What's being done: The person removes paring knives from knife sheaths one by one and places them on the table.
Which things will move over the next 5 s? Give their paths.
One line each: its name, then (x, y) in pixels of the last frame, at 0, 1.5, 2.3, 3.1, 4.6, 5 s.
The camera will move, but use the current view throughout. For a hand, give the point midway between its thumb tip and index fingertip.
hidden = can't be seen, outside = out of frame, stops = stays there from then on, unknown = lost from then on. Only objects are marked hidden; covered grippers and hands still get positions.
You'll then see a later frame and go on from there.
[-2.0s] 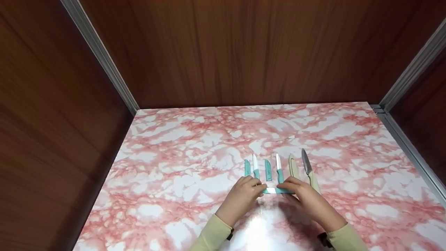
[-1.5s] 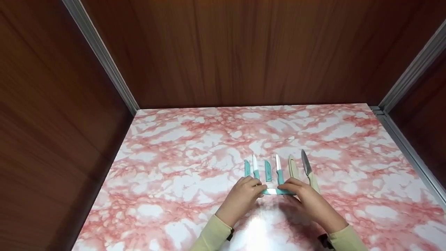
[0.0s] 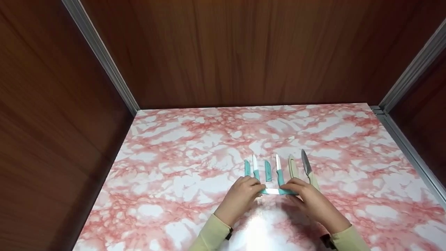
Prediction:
teal-handled paring knife: (279, 192) (282, 192) (282, 192) (286, 191) (278, 185) (270, 180)
teal knife sheath: (261, 191) (258, 191) (257, 191) (255, 191) (245, 191) (241, 190)
left hand: (267, 190) (265, 190) (265, 190) (260, 189) (249, 188) (245, 188)
right hand: (286, 190) (289, 191) (290, 192) (293, 191) (284, 187) (275, 182)

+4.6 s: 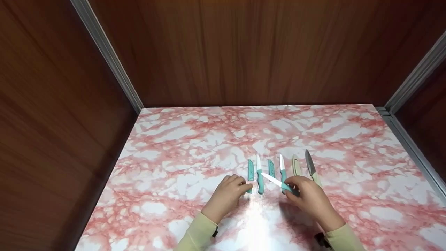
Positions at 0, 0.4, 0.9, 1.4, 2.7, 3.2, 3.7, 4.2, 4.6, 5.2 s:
teal-handled paring knife: (282, 185) (273, 180) (261, 177) (253, 176) (243, 171) (241, 171) stops
teal knife sheath: (248, 190) (245, 189) (241, 191) (237, 191) hidden hidden (229, 180) (228, 180) (225, 170) (224, 171)
left hand: (253, 187) (248, 188) (243, 188) (240, 186) (236, 178) (236, 175) (236, 175) (236, 176) stops
right hand: (288, 187) (279, 182) (266, 180) (256, 179) (247, 172) (245, 171) stops

